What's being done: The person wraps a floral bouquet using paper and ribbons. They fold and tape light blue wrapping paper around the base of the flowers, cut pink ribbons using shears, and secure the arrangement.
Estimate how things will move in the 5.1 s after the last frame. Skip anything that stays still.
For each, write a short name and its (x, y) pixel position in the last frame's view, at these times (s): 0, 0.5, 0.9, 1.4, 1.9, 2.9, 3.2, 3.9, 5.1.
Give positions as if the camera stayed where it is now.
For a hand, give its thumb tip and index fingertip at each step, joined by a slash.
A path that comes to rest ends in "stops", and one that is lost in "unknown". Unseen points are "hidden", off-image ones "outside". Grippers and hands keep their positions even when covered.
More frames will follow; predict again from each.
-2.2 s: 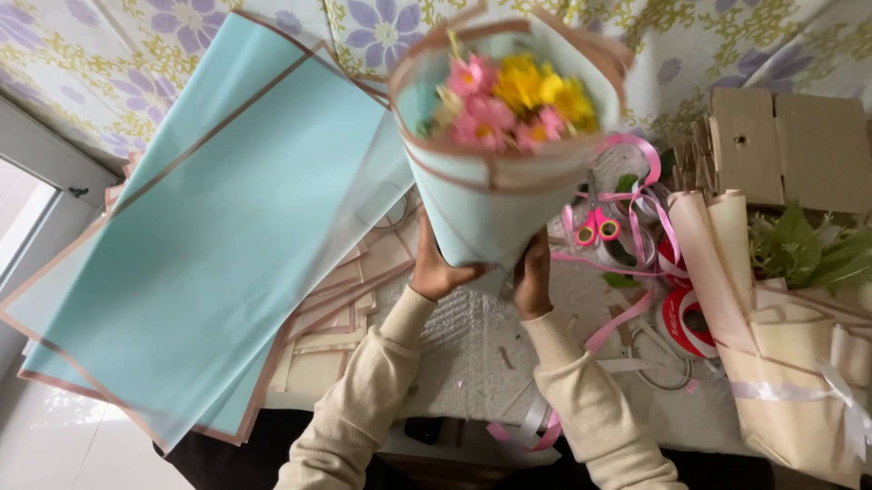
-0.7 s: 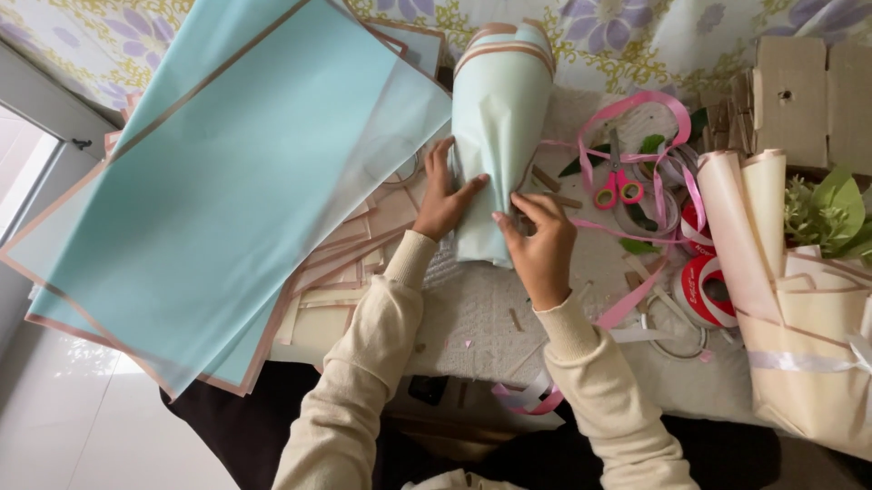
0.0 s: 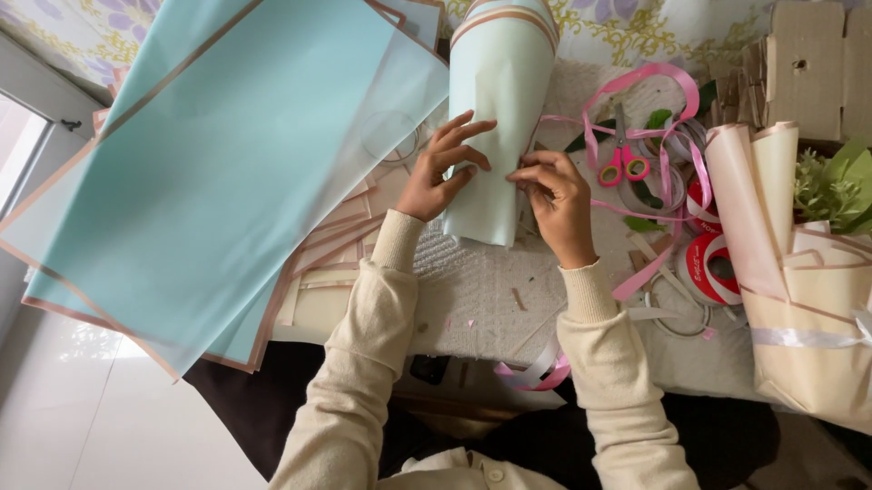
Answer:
bouquet wrapped in light blue paper: (496, 120) (499, 117) (501, 119) (500, 116) (487, 116) (492, 129) (493, 133) (500, 134) (505, 143)
left hand: (467, 173)/(492, 170) (481, 181)/(499, 157) (503, 187)/(497, 123) (503, 185)/(493, 113) (449, 169)/(441, 146) (455, 106)/(439, 123) (438, 115)/(432, 90) (445, 157)/(442, 126) (479, 84)/(470, 88)
right hand: (527, 174)/(511, 174) (510, 175)/(501, 185) (514, 178)/(508, 187) (510, 178)/(508, 186) (488, 182)/(485, 191) (486, 192)/(484, 201) (486, 195)/(483, 203) (491, 194)/(487, 202) (500, 207)/(501, 220)

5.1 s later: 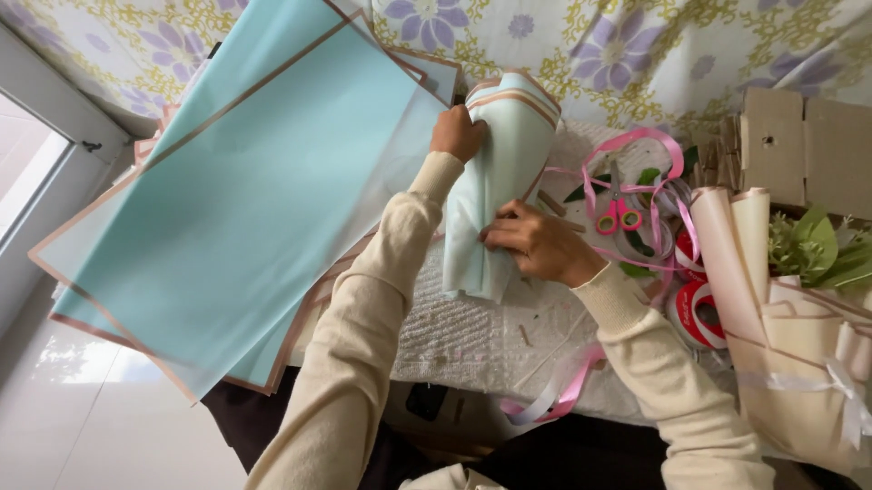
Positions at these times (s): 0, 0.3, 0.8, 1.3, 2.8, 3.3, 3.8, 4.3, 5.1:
roll of clear tape: (643, 237) (643, 237) (643, 237) (643, 237) (618, 242) (559, 190) (549, 215) (557, 230) (551, 231)
left hand: (476, 126)/(466, 129) (476, 112)/(471, 117) (488, 277)/(477, 243) (496, 291)/(488, 264) (424, 224)/(435, 225) (557, 200)/(564, 195) (518, 245)/(529, 238) (544, 240)/(535, 252) (529, 254)/(534, 254)
right hand: (492, 240)/(493, 253) (509, 241)/(485, 247) (503, 238)/(486, 251) (488, 255)/(482, 251) (609, 258)/(627, 256) (543, 221)/(556, 222) (540, 257)/(606, 200) (516, 250)/(590, 208) (517, 239)/(576, 218)

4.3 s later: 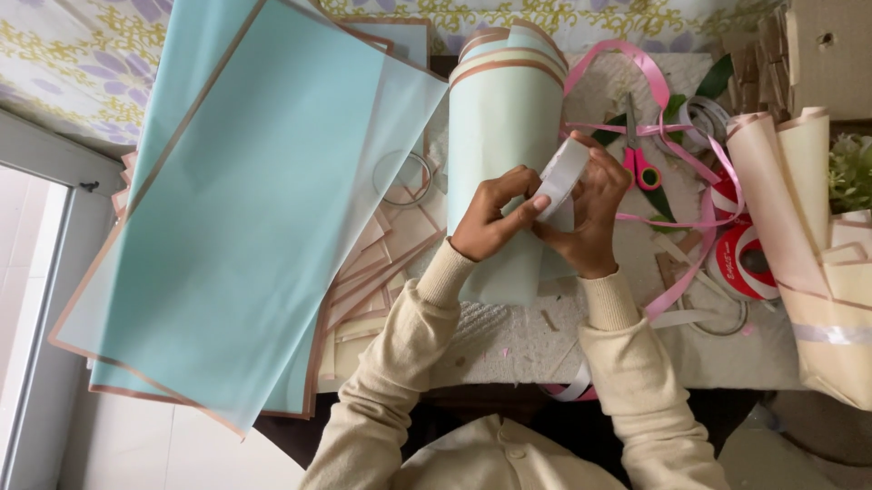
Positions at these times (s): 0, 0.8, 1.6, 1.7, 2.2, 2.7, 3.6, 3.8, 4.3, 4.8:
roll of clear tape: (560, 181) (553, 184) (546, 181) (544, 181) (541, 178) (530, 176) (541, 168) (543, 165) (548, 169) (537, 166)
left hand: (545, 199)/(537, 213) (533, 213)/(538, 212) (533, 197)/(534, 212) (531, 199)/(534, 209) (534, 185)/(536, 195) (528, 176)/(527, 187) (518, 184)/(532, 172) (519, 181)/(534, 171) (522, 188)/(532, 185) (514, 185)/(525, 178)
right hand: (517, 213)/(594, 151) (516, 200)/(578, 166) (514, 196)/(573, 170) (512, 194)/(571, 165) (514, 177)/(575, 147) (504, 167)/(566, 131) (504, 177)/(562, 112) (508, 174)/(558, 110) (513, 181)/(564, 126) (506, 182)/(558, 122)

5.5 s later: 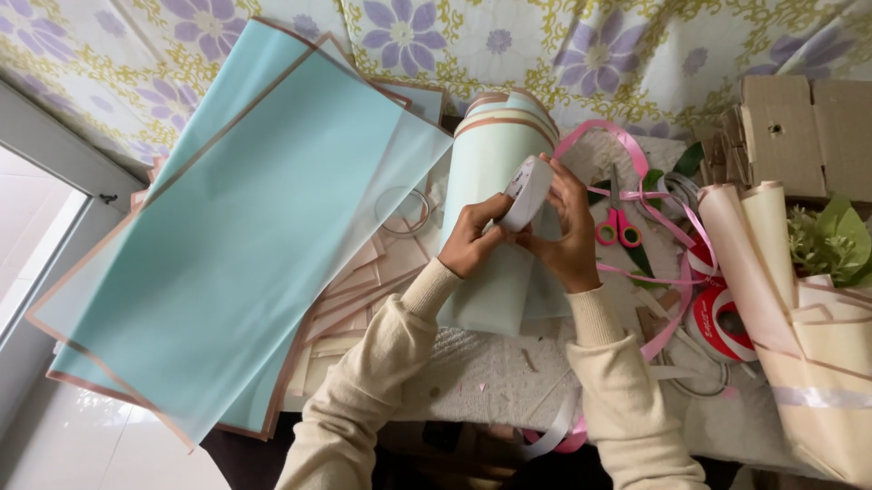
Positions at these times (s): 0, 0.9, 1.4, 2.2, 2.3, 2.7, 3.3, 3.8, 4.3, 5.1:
roll of clear tape: (526, 195) (529, 194) (528, 195) (525, 198) (524, 201) (526, 202) (520, 206) (522, 204) (553, 205) (542, 212)
left hand: (514, 234)/(523, 232) (503, 217)/(519, 221) (501, 219)/(514, 220) (505, 213)/(514, 219) (503, 208)/(509, 219) (510, 215)/(522, 218) (487, 219)/(497, 222) (492, 215)/(501, 221) (511, 212)/(517, 185) (507, 236)/(515, 221)
right hand: (501, 233)/(554, 159) (504, 227)/(560, 159) (510, 220)/(552, 168) (508, 221)/(526, 182) (507, 222)/(517, 189) (507, 221)/(532, 182) (507, 225)/(521, 191) (510, 226)/(523, 185) (568, 228)/(600, 141) (580, 206)/(551, 170)

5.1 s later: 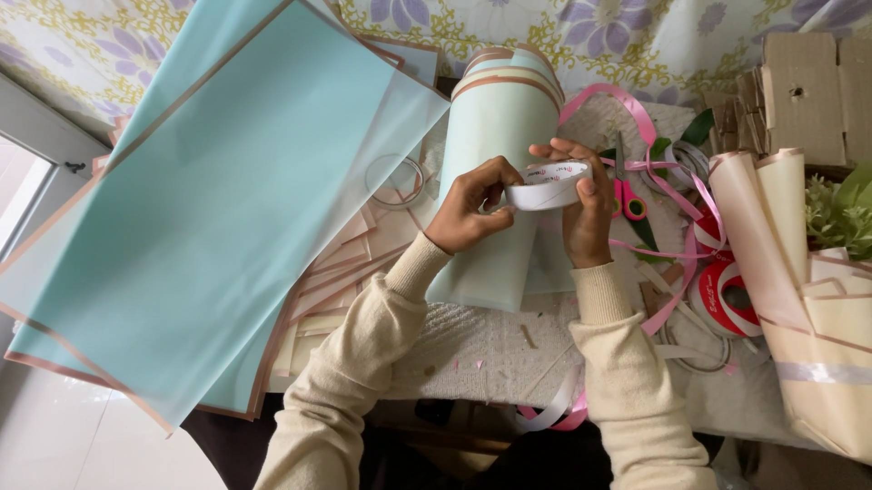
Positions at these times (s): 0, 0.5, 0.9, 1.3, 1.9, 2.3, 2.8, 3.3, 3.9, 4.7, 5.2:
roll of clear tape: (548, 186) (558, 178) (515, 142) (500, 143) (508, 148) (514, 144) (509, 156) (516, 197) (498, 235) (508, 215) (526, 231)
left hand: (510, 212)/(519, 196) (526, 203)/(534, 187) (516, 184)/(513, 170) (520, 188)/(518, 179) (524, 191)/(522, 184) (522, 189)/(521, 170) (528, 195)/(533, 163) (548, 232)/(531, 162) (525, 208)/(540, 180) (537, 185)/(562, 141) (555, 205)/(584, 143)
right hand: (590, 180)/(557, 142) (619, 166)/(582, 135) (533, 180)/(543, 166) (533, 175)/(538, 175) (542, 180)/(544, 184) (540, 176)/(546, 170) (554, 169)/(556, 173) (563, 170)/(562, 173) (554, 141)/(555, 149) (612, 169)/(630, 150) (605, 192)/(605, 188)

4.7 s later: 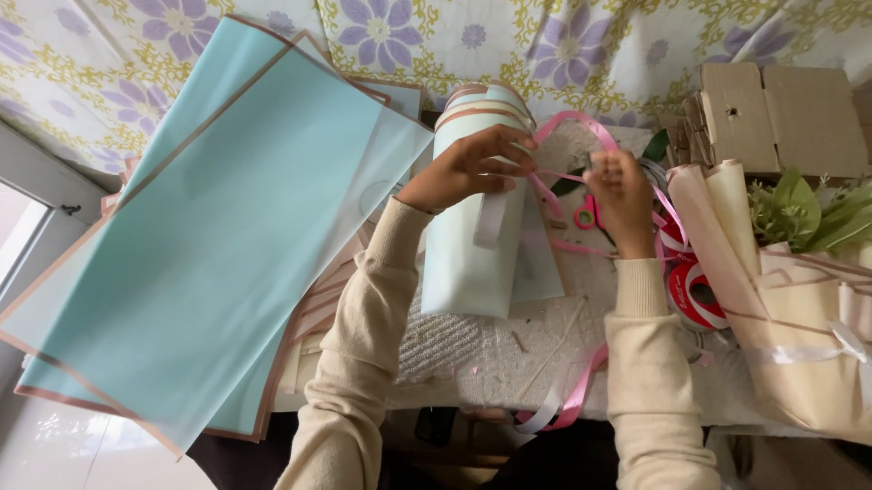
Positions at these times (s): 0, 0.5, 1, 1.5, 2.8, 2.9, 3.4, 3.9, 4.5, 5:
roll of clear tape: (493, 211) (509, 223) (522, 240) (517, 238) (524, 240) (530, 237) (642, 237) stops
pink-handled scissors: (590, 204) (590, 204) (595, 207) (646, 176) (579, 240) (588, 234) (689, 165) (643, 170) (635, 184) (633, 185)
left hand: (516, 184)/(535, 144) (534, 200)/(553, 144) (548, 218)/(570, 167) (542, 213)/(564, 165) (548, 243)/(583, 189) (549, 236)/(586, 167) (608, 227)/(625, 160) (544, 247)/(568, 198) (562, 233)/(560, 200) (547, 207)/(541, 205)
right hand: (582, 172)/(597, 155) (579, 194)/(578, 190) (582, 221)/(606, 216) (628, 215)/(636, 164) (582, 282)/(569, 254) (591, 263)/(583, 242) (642, 187)/(659, 155) (577, 191)/(602, 174) (567, 191)/(597, 188) (565, 197)/(592, 191)

